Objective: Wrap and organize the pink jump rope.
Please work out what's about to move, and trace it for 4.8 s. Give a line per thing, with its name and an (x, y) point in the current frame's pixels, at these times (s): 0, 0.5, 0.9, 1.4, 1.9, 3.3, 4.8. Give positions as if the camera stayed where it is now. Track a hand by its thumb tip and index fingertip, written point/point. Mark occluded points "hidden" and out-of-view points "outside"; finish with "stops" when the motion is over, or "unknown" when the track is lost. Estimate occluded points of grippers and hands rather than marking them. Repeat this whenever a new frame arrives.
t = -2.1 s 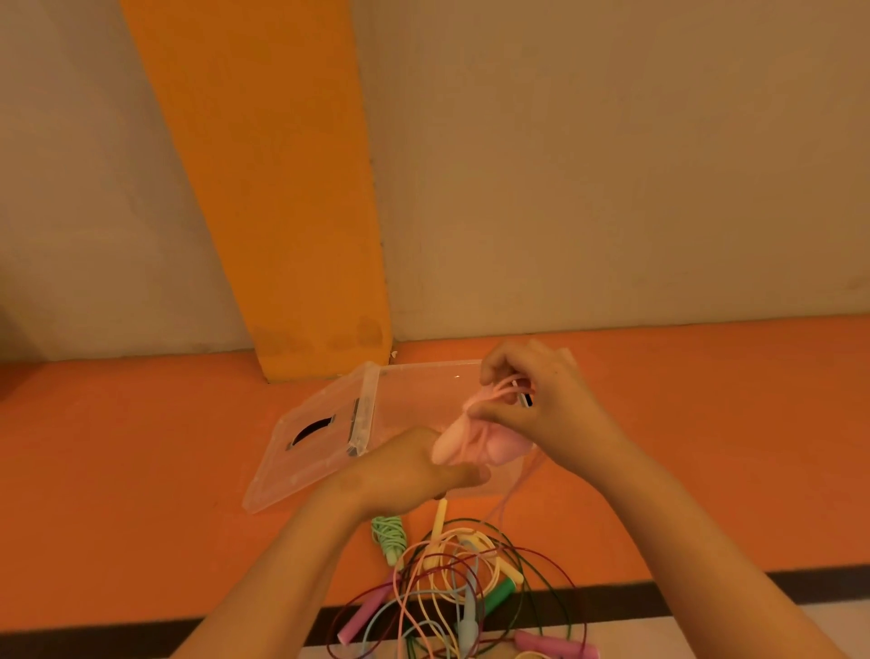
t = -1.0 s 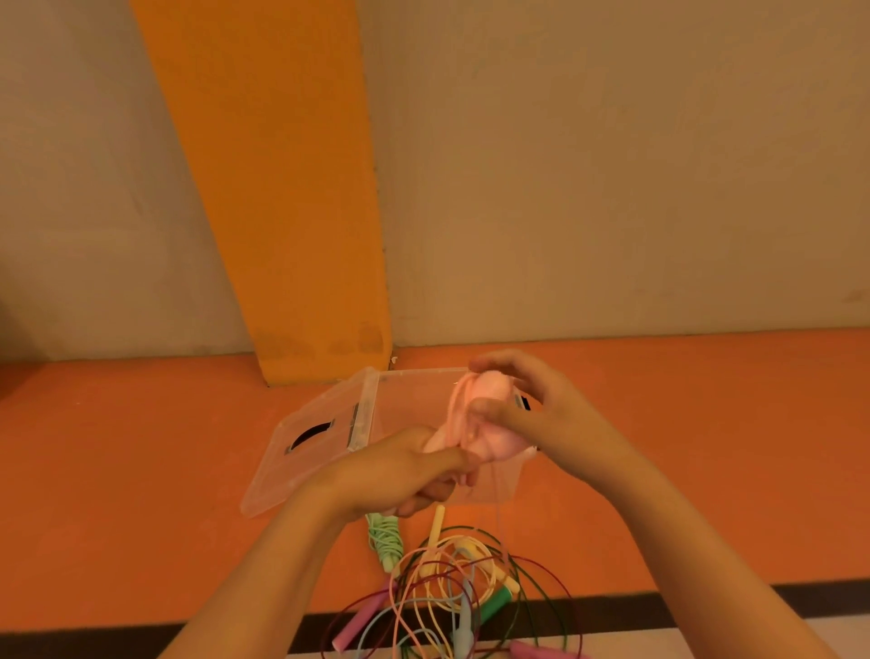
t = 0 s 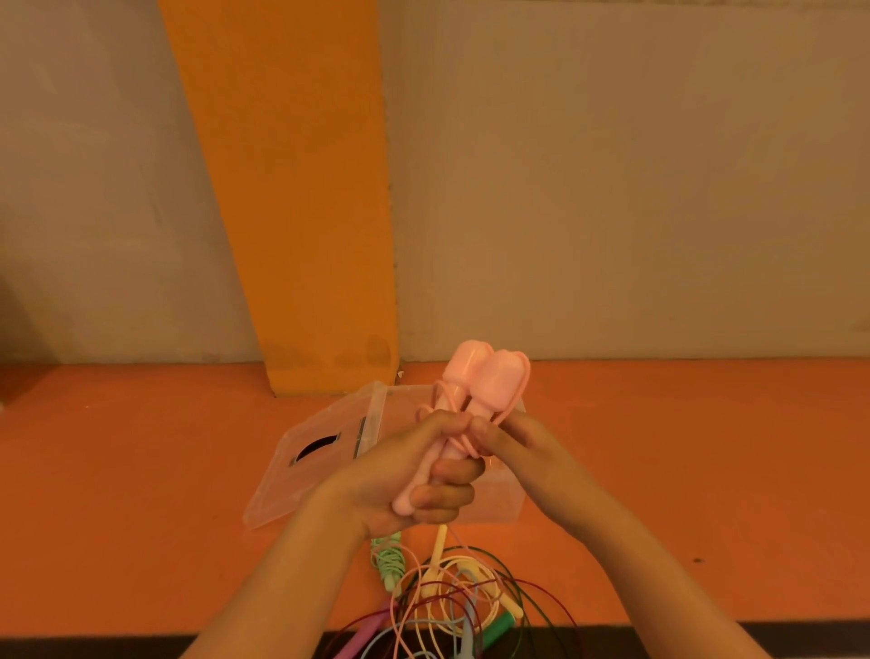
pink jump rope: (462, 412) (473, 417) (479, 418) (478, 417) (469, 409) (468, 391) (489, 396)
left hand: (480, 418)/(484, 451) (486, 427)/(497, 463) (490, 431)/(507, 470) (488, 433)/(506, 469) (485, 434)/(493, 455) (484, 406)/(473, 402) (474, 418)/(503, 433)
right hand: (461, 422)/(446, 415) (437, 476)/(428, 421) (431, 535)/(431, 427) (428, 530)/(426, 449) (425, 507)/(438, 405) (485, 409)/(500, 434) (500, 394)/(505, 422)

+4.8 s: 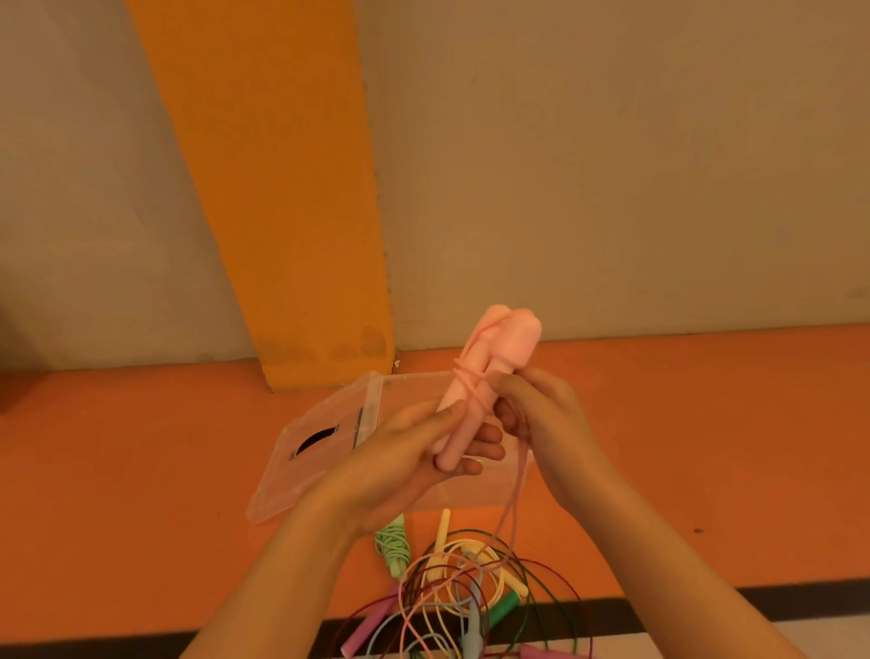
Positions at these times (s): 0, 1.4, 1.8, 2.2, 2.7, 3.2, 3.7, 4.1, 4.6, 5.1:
pink jump rope: (480, 379) (465, 372) (465, 361) (481, 365) (481, 353) (485, 351) (469, 359) (461, 355) (459, 364) (431, 363)
left hand: (465, 402)/(497, 416) (471, 408)/(486, 414) (460, 402)/(459, 395) (487, 418)/(477, 382) (417, 369)/(463, 375) (448, 401)/(456, 373) (471, 411)/(448, 375) (473, 406)/(441, 358) (454, 421)/(440, 364) (447, 422)/(437, 380)
right hand: (491, 376)/(498, 404) (478, 353)/(485, 404) (472, 375)/(471, 409) (454, 381)/(487, 415) (468, 381)/(464, 380) (485, 374)/(491, 409) (473, 391)/(451, 395) (469, 371)/(459, 394) (442, 377)/(466, 397) (440, 388)/(438, 385)

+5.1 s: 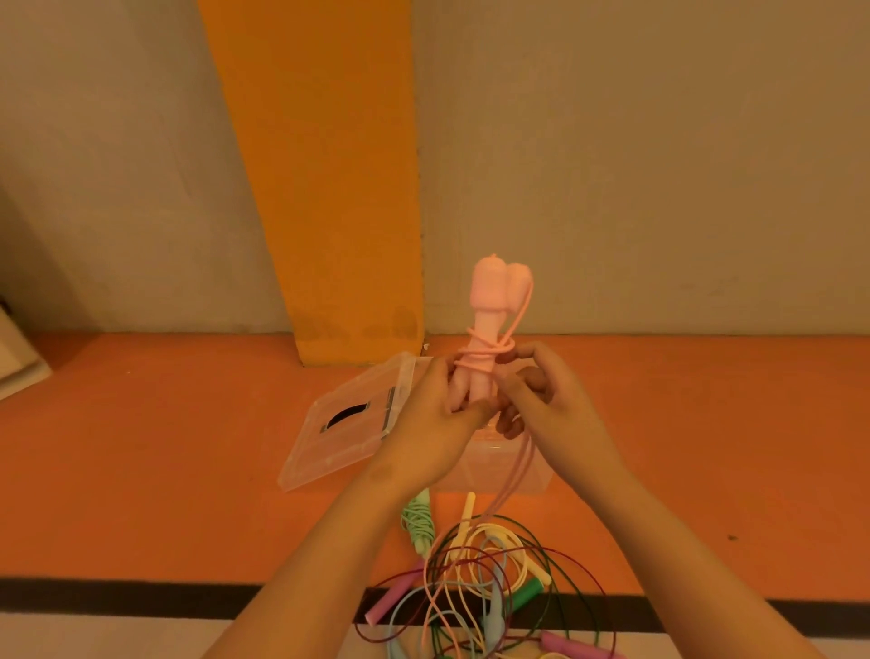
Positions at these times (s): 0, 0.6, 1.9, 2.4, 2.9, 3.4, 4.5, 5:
pink jump rope: (488, 342) (496, 339) (509, 321) (508, 327) (530, 338) (509, 351) (510, 356) (505, 345)
left hand: (502, 403)/(491, 360) (495, 402)/(498, 372) (457, 346)/(488, 354) (477, 358)/(480, 337) (513, 385)/(502, 345) (496, 386)/(470, 369) (507, 387)/(496, 364) (493, 370)/(473, 371)
right hand: (496, 368)/(495, 365) (492, 360)/(483, 387) (509, 345)/(505, 360) (511, 351)/(506, 385) (525, 331)/(505, 359) (512, 355)/(506, 405) (515, 349)/(501, 379) (513, 347)/(499, 388)

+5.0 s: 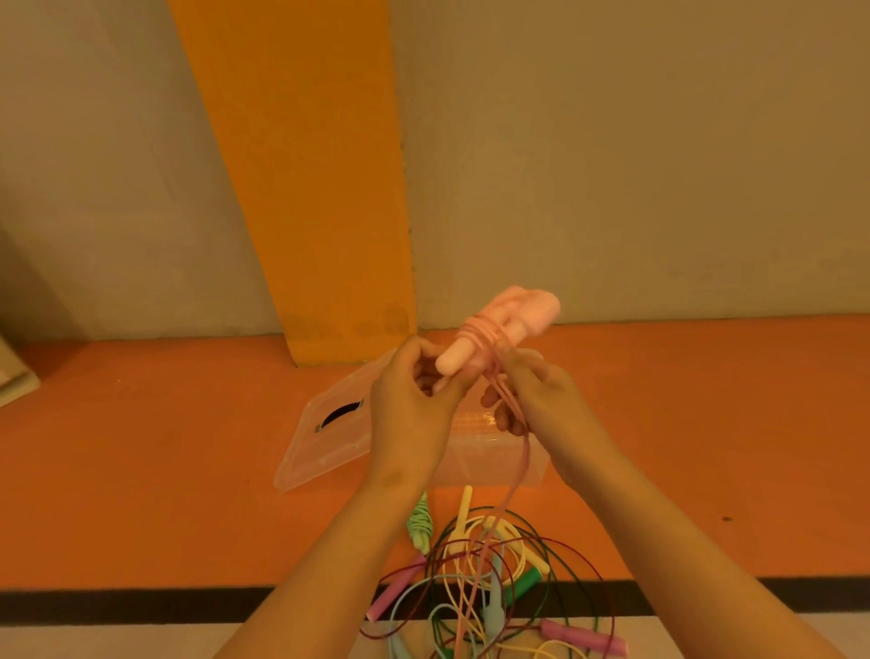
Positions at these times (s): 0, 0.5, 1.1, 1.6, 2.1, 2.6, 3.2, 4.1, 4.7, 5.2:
pink jump rope: (488, 337) (495, 321) (503, 336) (497, 339) (505, 336) (487, 343) (497, 345) (498, 342) (500, 349) (492, 360)
left hand: (477, 363)/(457, 364) (454, 349)/(463, 358) (494, 374)/(476, 355) (491, 371)/(471, 347) (471, 346)/(482, 358) (476, 371)/(465, 338) (453, 351)/(466, 351) (471, 359)/(469, 346) (499, 376)/(484, 343) (473, 393)/(460, 372)
right hand: (496, 339)/(484, 381) (488, 346)/(489, 366) (506, 318)/(476, 345) (506, 329)/(481, 362) (514, 340)/(500, 359) (493, 368)/(485, 378) (507, 346)/(492, 376) (512, 340)/(491, 373) (521, 340)/(501, 370) (518, 344)/(511, 386)

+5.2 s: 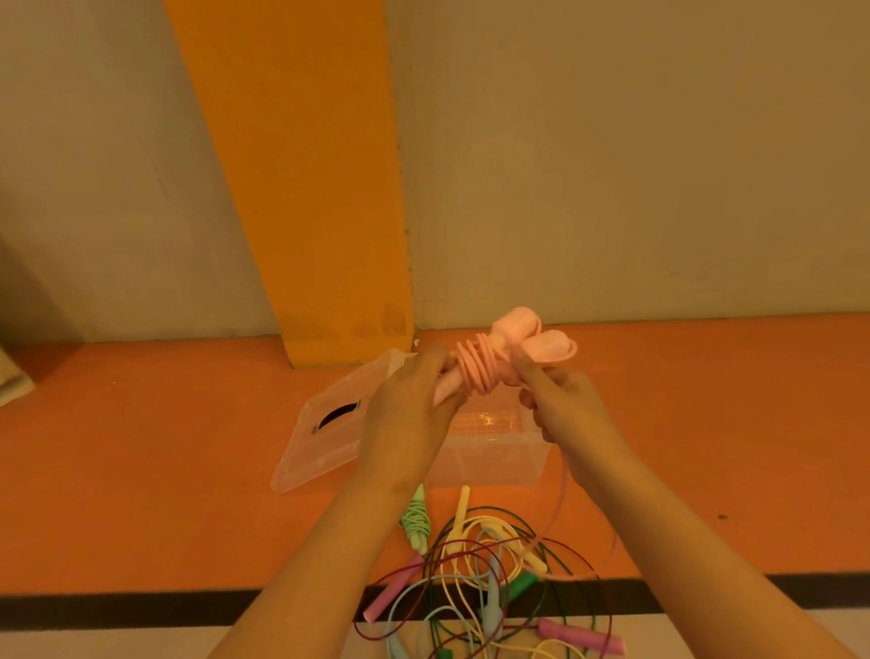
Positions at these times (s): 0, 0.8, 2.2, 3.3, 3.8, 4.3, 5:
left hand: (470, 393)/(457, 372) (510, 397)/(481, 361) (492, 406)/(482, 365) (515, 398)/(481, 358) (501, 376)/(497, 355) (512, 402)/(485, 357) (524, 393)/(509, 348)
right hand: (515, 344)/(508, 386) (518, 363)/(527, 378) (504, 346)/(501, 392) (511, 362)/(519, 403) (517, 362)/(517, 391) (510, 364)/(519, 396) (515, 364)/(509, 372)

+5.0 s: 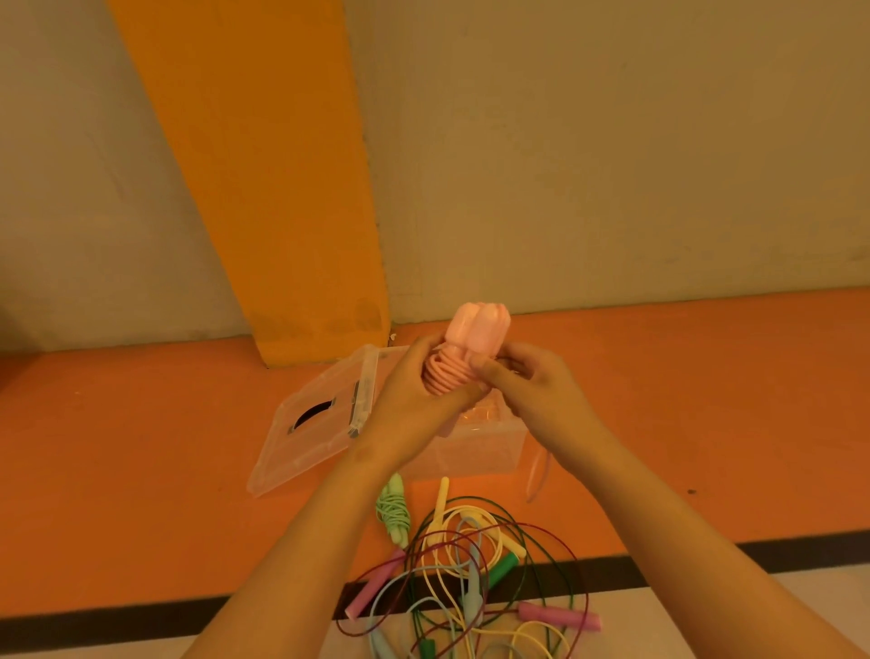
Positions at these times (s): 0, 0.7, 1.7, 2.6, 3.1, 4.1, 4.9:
pink jump rope: (457, 364) (465, 380) (459, 363) (447, 359) (443, 375) (418, 375) (403, 365)
left hand: (484, 383)/(469, 338) (468, 354)/(474, 348) (499, 380)/(463, 326) (473, 363)/(442, 316) (444, 339)/(449, 344) (432, 361)/(425, 355) (412, 335)/(419, 348)
right hand: (474, 355)/(468, 362) (489, 348)/(487, 361) (467, 343)/(469, 365) (481, 358)/(477, 382) (466, 357)/(464, 377) (466, 351)/(451, 359) (423, 374)/(425, 381)

